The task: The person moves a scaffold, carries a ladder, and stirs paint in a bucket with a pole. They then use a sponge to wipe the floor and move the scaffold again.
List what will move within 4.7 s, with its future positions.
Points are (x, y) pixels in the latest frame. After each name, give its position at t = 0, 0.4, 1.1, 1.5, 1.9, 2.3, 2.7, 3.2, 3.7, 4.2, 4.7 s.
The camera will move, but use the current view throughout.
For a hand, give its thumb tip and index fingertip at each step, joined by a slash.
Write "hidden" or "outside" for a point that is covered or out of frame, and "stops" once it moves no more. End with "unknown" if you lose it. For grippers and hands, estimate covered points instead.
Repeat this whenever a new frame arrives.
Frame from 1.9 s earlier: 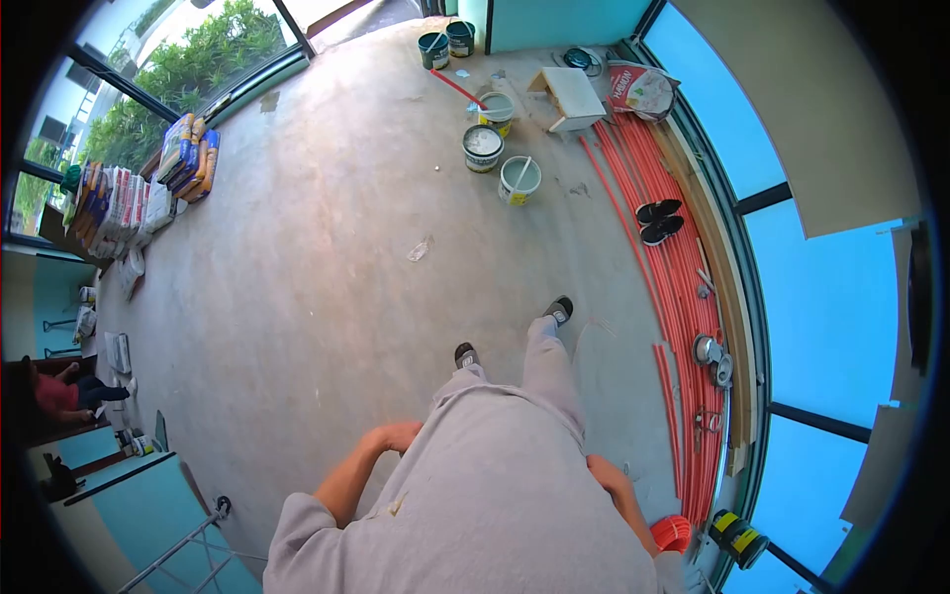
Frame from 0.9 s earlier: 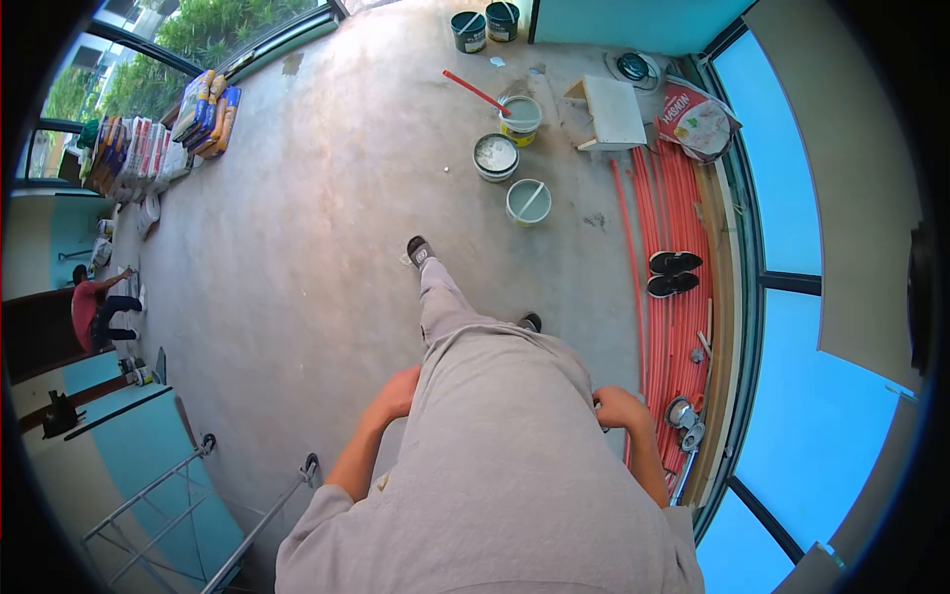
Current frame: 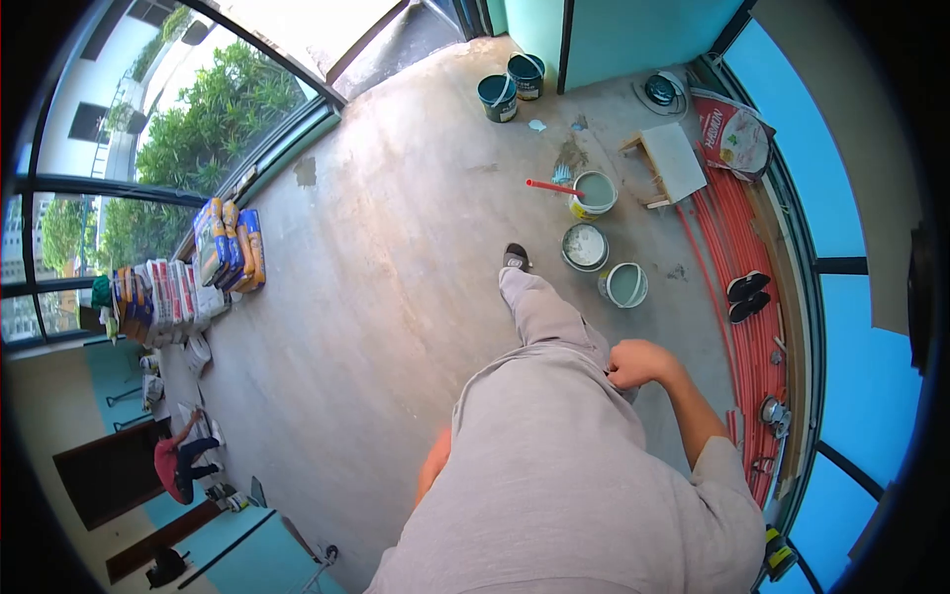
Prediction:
orange-red plastic stirring pipe: (554, 187) (554, 187) (554, 187) (554, 187) (554, 187) (554, 187) (554, 187) (587, 179) (597, 216) (632, 223) (628, 219)
left hand: (470, 445)/(468, 439) (392, 343)/(394, 341) (379, 104)/(386, 115) (409, 123)/(406, 124) (421, 104)/(420, 110) (455, 87)/(456, 90) (498, 49)/(499, 53) (515, 75)/(517, 78) (611, 204)/(612, 207) (650, 205)/(653, 206) (650, 199)/(654, 201)
right hand: (616, 378)/(622, 375) (556, 235)/(565, 238) (514, 223)/(510, 234) (447, 220)/(438, 230) (435, 217)/(426, 229) (451, 189)/(460, 203) (527, 170)/(523, 196) (583, 165)/(586, 174) (602, 209)/(604, 218) (635, 213)/(637, 216) (613, 193)/(615, 195)

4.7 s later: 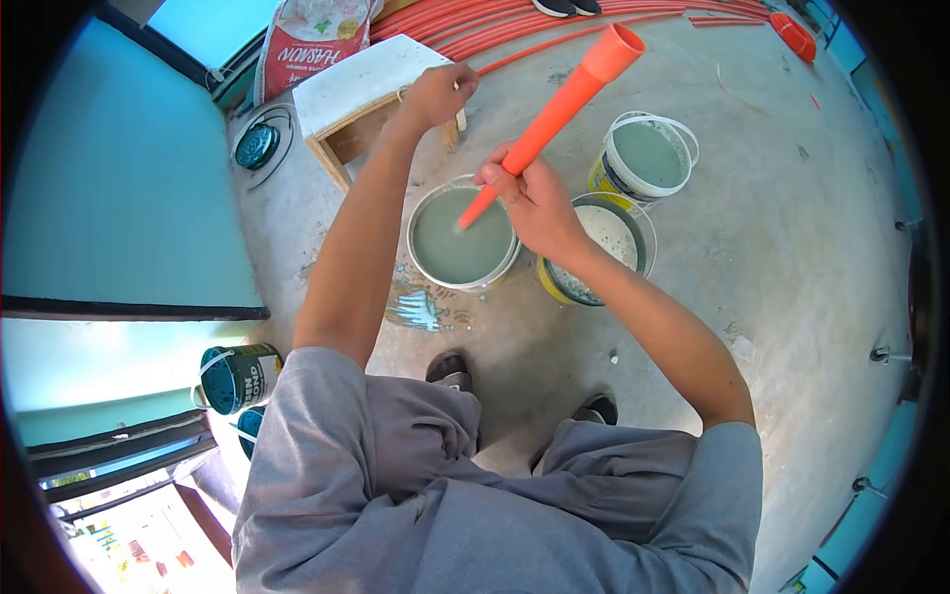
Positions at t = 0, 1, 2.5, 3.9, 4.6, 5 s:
orange-red plastic stirring pipe: (542, 134) (615, 145) (736, 189) (689, 186) (689, 206) (728, 201)
left hand: (470, 86)/(471, 80) (423, 121)/(428, 119) (562, 57)/(563, 51) (845, 112)/(825, 135) (867, 110)/(825, 115) (835, 164)/(796, 186)
right hand: (498, 162)/(499, 158) (684, 58)/(651, 56) (775, 146)/(768, 131) (736, 149)/(701, 165) (791, 159)/(719, 163) (877, 215)/(797, 153)

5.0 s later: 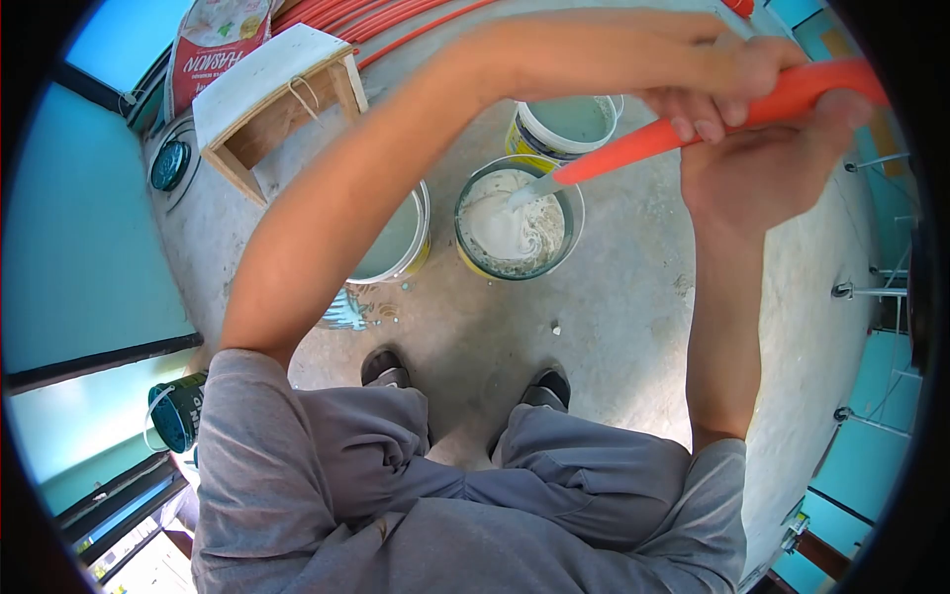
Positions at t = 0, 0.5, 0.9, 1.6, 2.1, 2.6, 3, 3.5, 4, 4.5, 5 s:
orange-red plastic stirring pipe: (661, 137) (637, 108) (608, 98) (599, 110) (608, 107) (658, 123) (648, 106) (593, 106) (563, 100) (555, 100) (548, 99)
left hand: (810, 74)/(754, 108) (595, 173)/(591, 165) (570, 172)/(574, 165) (579, 177)/(576, 176) (601, 170)/(587, 180) (672, 164)/(659, 169) (668, 137)/(653, 131) (595, 140)/(584, 143) (590, 119)/(577, 129) (584, 115)/(573, 124) (577, 116)/(567, 124)
right hand: (871, 143)/(753, 60) (686, 100)/(609, 99) (625, 76)/(578, 108) (643, 77)/(585, 112) (661, 52)/(602, 94) (798, 21)/(721, 47) (814, 66)/(711, 58) (686, 46)/(614, 71) (649, 16)/(598, 47) (616, 2)/(579, 40) outside/(570, 35)

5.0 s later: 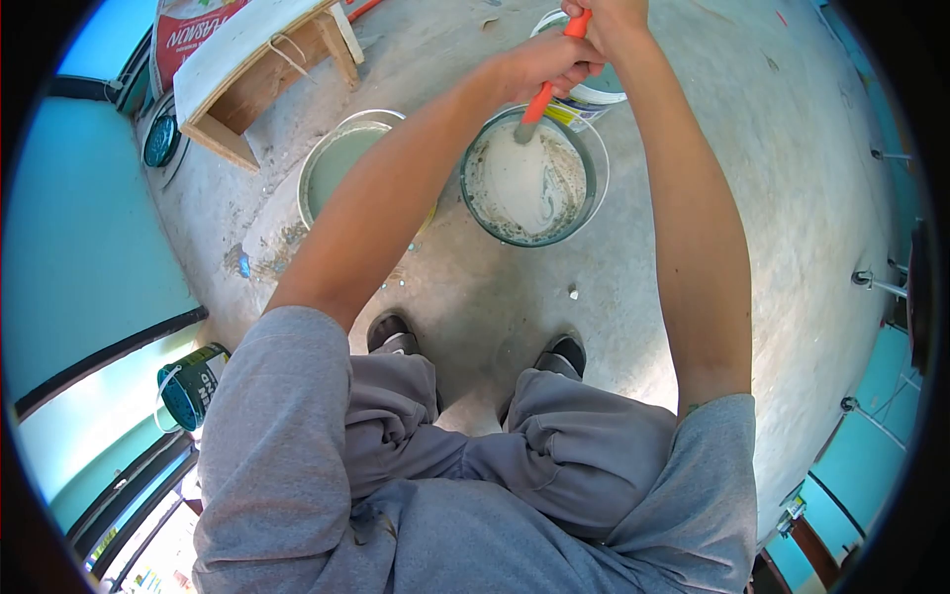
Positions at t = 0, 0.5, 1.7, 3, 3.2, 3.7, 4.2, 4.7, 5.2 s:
orange-red plastic stirring pipe: (568, 42) (566, 39) (719, 83) (611, 51) (604, 45) (614, 49) (630, 58) (696, 53) (717, 30)
left hand: (604, 62)/(592, 71) (603, 62)/(591, 72) (733, 132)/(708, 135) (640, 74)/(628, 86) (637, 67)/(622, 79) (643, 77)/(625, 82) (660, 90)/(640, 97) (719, 100)/(698, 105) (746, 70)/(715, 55)

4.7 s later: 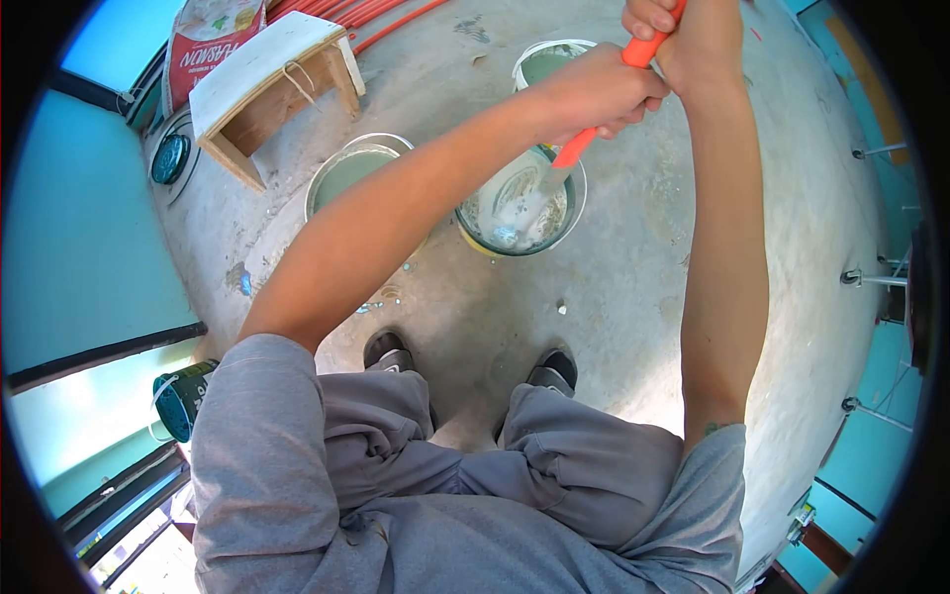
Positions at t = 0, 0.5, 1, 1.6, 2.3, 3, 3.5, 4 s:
orange-red plastic stirring pipe: (634, 59) (647, 37) (574, 71) (570, 74) (601, 84) (663, 76) (662, 75) (638, 93)
left hand: (662, 97)/(645, 104) (679, 67)/(658, 62) (594, 100)/(576, 106) (592, 98)/(578, 103) (616, 118)/(601, 118) (674, 123)/(660, 129) (680, 106)/(660, 105) (624, 144)/(624, 136)

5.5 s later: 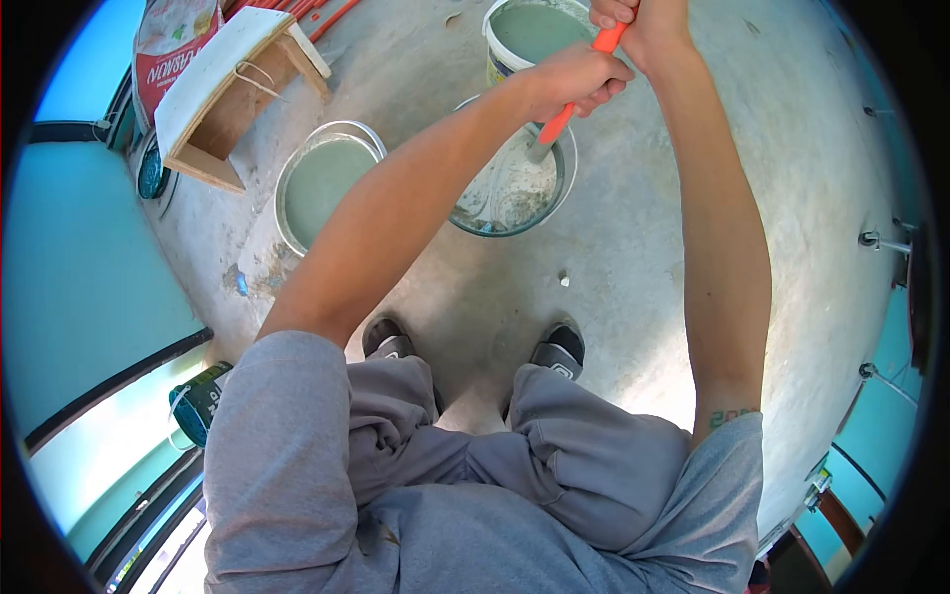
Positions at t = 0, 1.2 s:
orange-red plastic stirring pipe: (603, 46) (592, 29)
left hand: (630, 82)/(608, 86) (647, 66)/(621, 82)

